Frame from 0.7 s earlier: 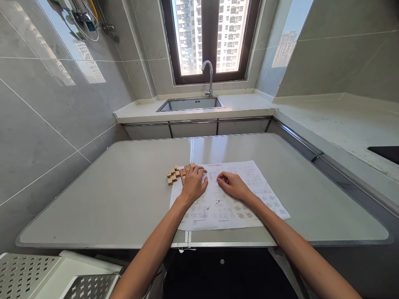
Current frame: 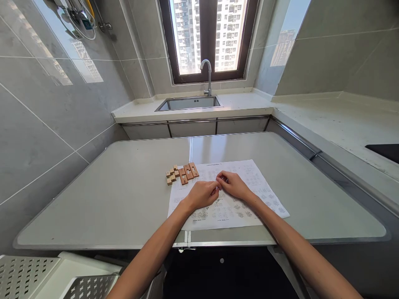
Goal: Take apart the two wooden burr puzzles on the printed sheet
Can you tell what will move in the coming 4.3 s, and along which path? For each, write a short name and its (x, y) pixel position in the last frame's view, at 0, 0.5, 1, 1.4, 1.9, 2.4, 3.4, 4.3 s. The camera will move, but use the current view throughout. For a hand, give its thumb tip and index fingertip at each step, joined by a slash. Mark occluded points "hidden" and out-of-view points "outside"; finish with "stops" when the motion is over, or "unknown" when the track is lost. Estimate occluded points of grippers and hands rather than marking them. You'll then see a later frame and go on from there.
left hand: (216, 191)/(216, 194) (216, 191)/(215, 195) (216, 191)/(215, 195) (215, 191)/(214, 195) (216, 191)/(214, 195) (215, 191)/(214, 195) (202, 174)/(205, 173) (173, 168)/(173, 166)

